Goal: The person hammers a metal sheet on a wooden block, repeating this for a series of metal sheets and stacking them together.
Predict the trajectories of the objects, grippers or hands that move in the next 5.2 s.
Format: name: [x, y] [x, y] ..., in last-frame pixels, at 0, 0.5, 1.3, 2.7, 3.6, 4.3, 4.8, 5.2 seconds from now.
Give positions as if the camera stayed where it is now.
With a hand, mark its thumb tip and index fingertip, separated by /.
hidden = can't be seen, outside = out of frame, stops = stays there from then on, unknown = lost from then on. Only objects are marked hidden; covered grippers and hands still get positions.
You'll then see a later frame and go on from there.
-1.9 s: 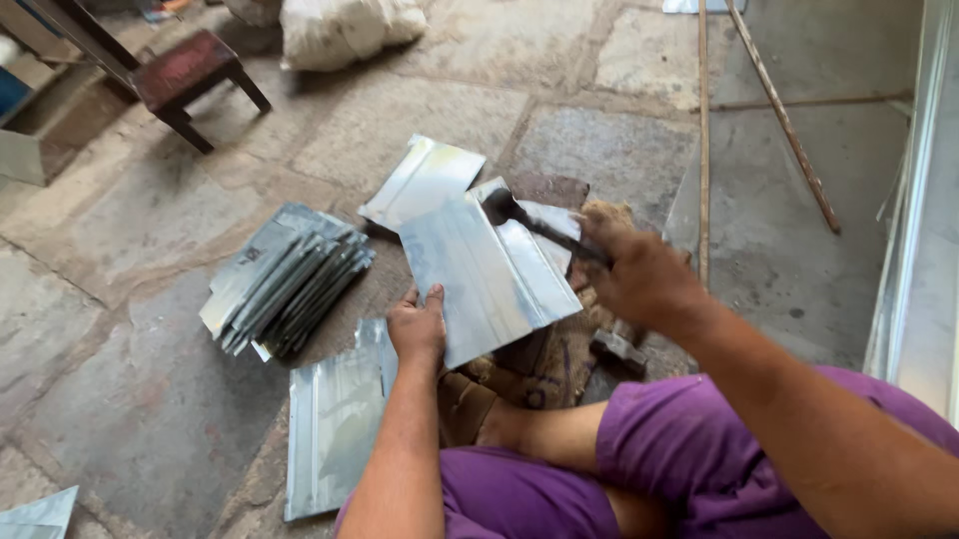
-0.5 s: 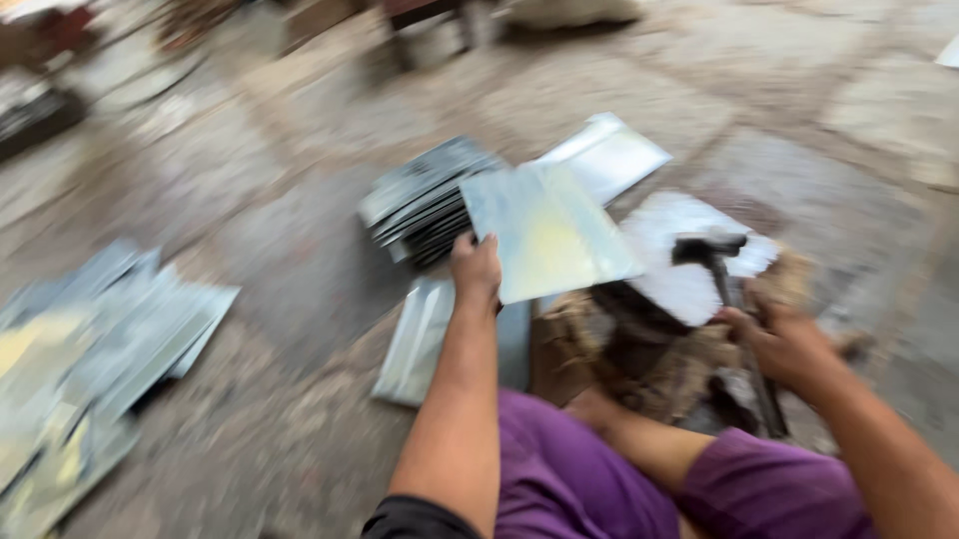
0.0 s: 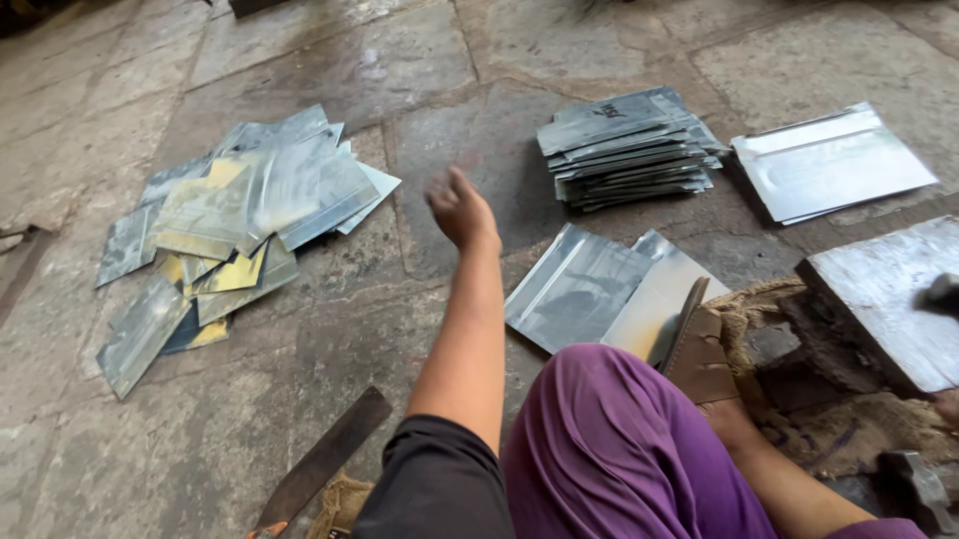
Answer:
ball-peen hammer: [945, 295] [945, 295] [945, 295] hidden outside outside outside hidden
shiny ridged metal sheet: [577, 289] [587, 289] [584, 277] outside [793, 286] [822, 295] [833, 303] [835, 304]
left hand: [448, 158]/[431, 170] [554, 291]/[535, 287] [528, 256]/[516, 251] [947, 303]/[914, 320] [771, 258]/[732, 203] [803, 263]/[767, 208] [813, 266]/[774, 216] [818, 267]/[781, 214]

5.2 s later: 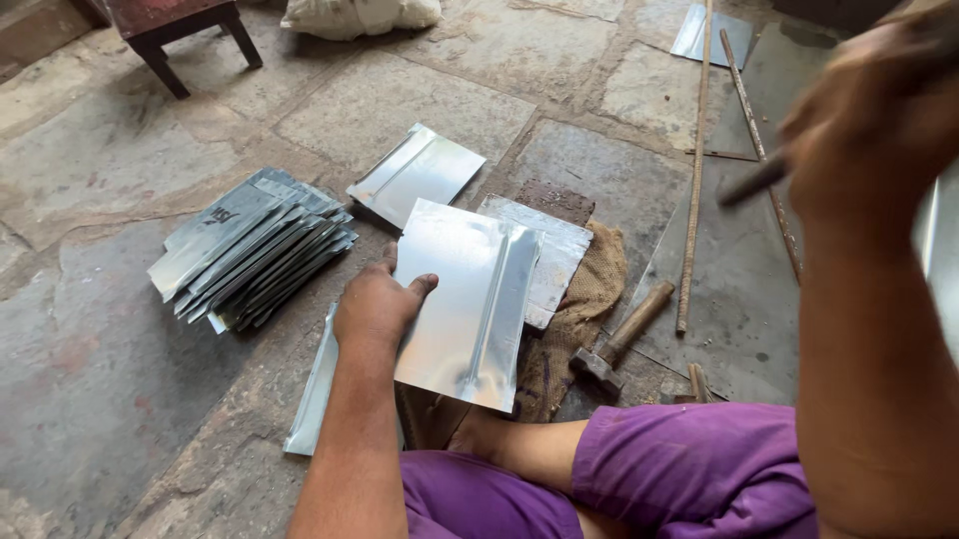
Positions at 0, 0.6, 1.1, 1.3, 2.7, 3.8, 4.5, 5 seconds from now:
ball-peen hammer: [854, 120] [864, 160] [830, 139] [881, 181] [581, 275] [668, 243] [589, 277] [658, 264]
shiny ridged metal sheet: [465, 302] [467, 299] [467, 299] [468, 293] [459, 278] [456, 266] [447, 255] [449, 262]
left hand: [438, 282]/[394, 254] [440, 277]/[394, 244] [436, 277]/[393, 249] [436, 274]/[394, 248] [419, 280]/[395, 264] [407, 270]/[392, 254] [399, 262]/[380, 252] [408, 267]/[379, 260]
right hand: [775, 85]/[762, 118] [805, 123]/[801, 100] [755, 161]/[750, 157] [851, 158]/[841, 138] [615, 282]/[607, 273] [663, 250]/[651, 254] [626, 300]/[622, 287] [641, 280]/[632, 271]

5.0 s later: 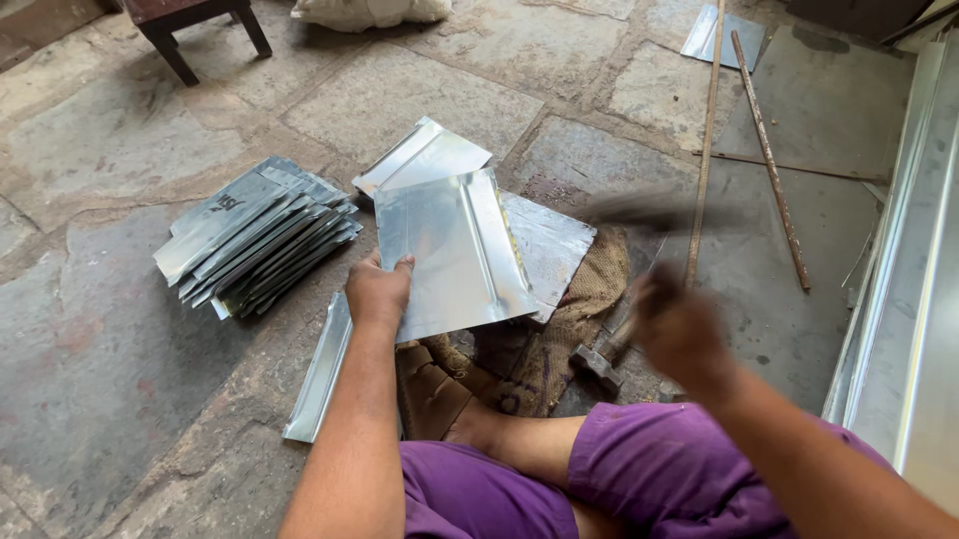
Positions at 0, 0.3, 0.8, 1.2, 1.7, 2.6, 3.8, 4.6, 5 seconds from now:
ball-peen hammer: [662, 262] [695, 207] [572, 294] [693, 237] [815, 201] [606, 228] [691, 169] [651, 233] [792, 121]
right hand: [644, 277]/[636, 268] [677, 269]/[674, 274] [591, 307]/[590, 288] [649, 275]/[641, 252] [707, 269]/[707, 225] [628, 274]/[627, 235] [678, 250]/[672, 237] [633, 267]/[624, 246] [727, 218]/[698, 235]

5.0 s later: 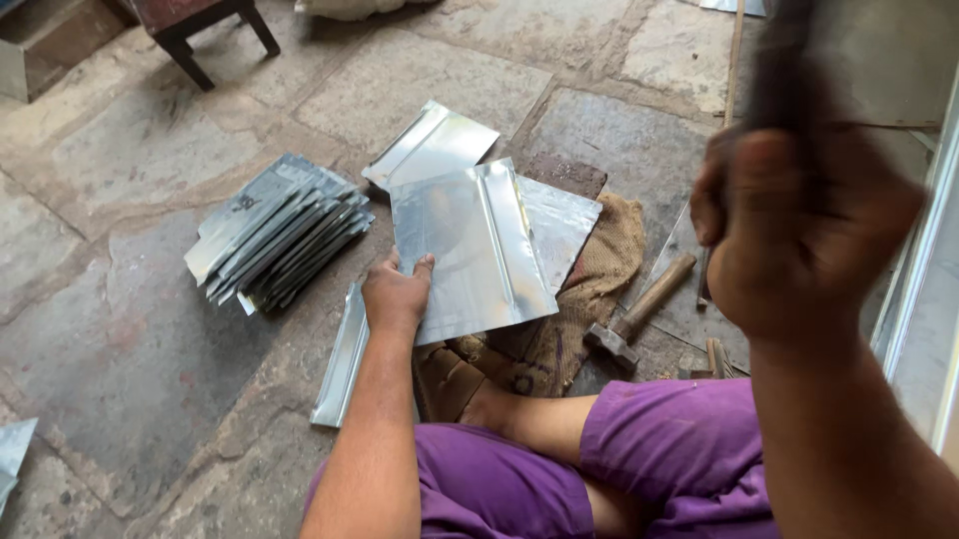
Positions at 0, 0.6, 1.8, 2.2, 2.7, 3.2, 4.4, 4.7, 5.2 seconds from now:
ball-peen hammer: [779, 75] [718, 93] [732, 136] [642, 136] [601, 169] [589, 199] [615, 144] [595, 198] [724, 148]
shiny ridged metal sheet: [470, 252] [471, 252] [473, 260] [472, 263] [472, 265] [470, 268] [473, 277] stops
right hand: [713, 186]/[688, 205] [659, 197]/[668, 140] [659, 211]/[675, 152] [638, 210]/[650, 157] [619, 221]/[624, 186] [600, 226]/[598, 211] [634, 207]/[633, 193] [603, 234]/[604, 206] [663, 209]/[654, 204]

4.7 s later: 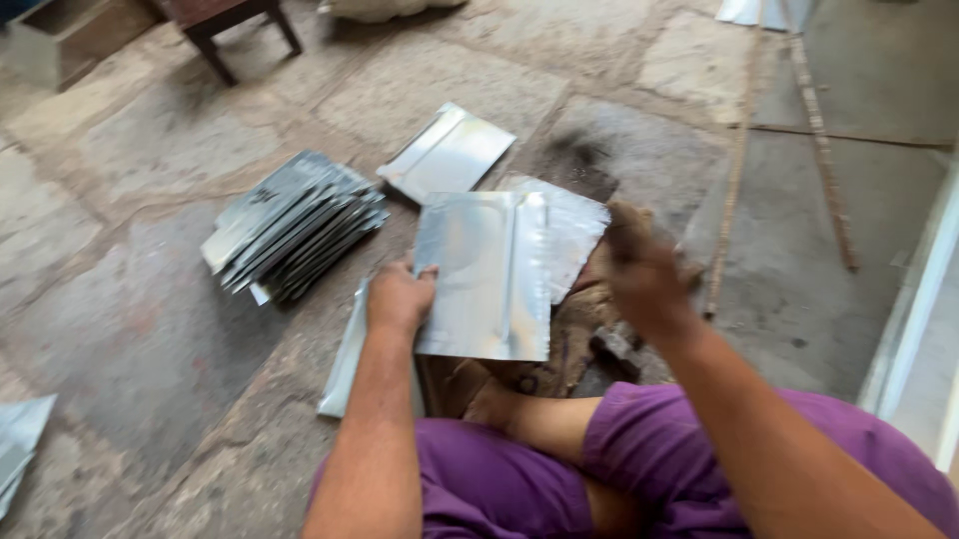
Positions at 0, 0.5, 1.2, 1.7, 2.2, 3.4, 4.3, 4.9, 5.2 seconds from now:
ball-peen hammer: [607, 202] [735, 156] [581, 228] [604, 193] [599, 178] [632, 150] [596, 178] [609, 179] [595, 193]
right hand: [613, 237]/[615, 210] [673, 214]/[665, 209] [593, 240]/[593, 234] [608, 217]/[612, 179] [599, 213]/[602, 171] [639, 200]/[640, 168] [608, 226]/[612, 197] [613, 227]/[612, 203] [617, 237]/[620, 209]

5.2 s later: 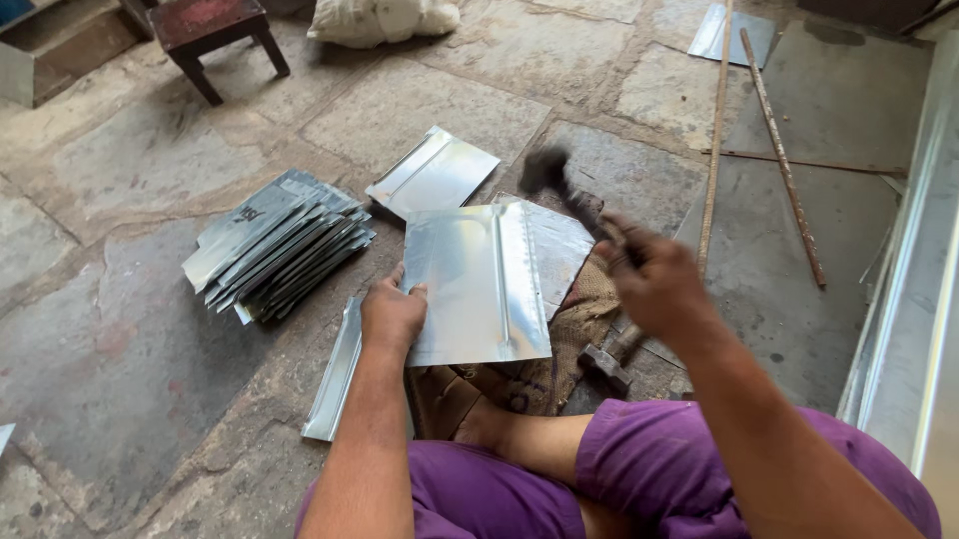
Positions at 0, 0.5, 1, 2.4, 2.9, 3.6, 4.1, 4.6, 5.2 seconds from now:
ball-peen hammer: [584, 213] [578, 229] [571, 235] [773, 183] [691, 205] [700, 173] [638, 211] [583, 244] [642, 201]
shiny ridged metal sheet: [475, 284] [472, 277] [468, 273] [514, 276] [504, 270] [484, 252] [483, 254] [485, 256] [492, 260]
left hand: [422, 287]/[397, 264] [424, 281]/[392, 264] [425, 276]/[387, 263] [421, 272]/[413, 248] [453, 270]/[442, 285] [452, 260]/[431, 267] [450, 262]/[430, 269] [453, 264]/[432, 269] [458, 268]/[436, 275]
right hand: [606, 255]/[608, 228] [596, 268]/[596, 246] [590, 268]/[591, 249] [748, 183]/[735, 201] [682, 243]/[706, 200] [664, 227]/[667, 223] [630, 255]/[632, 228] [595, 276]/[599, 240] [632, 255]/[639, 215]

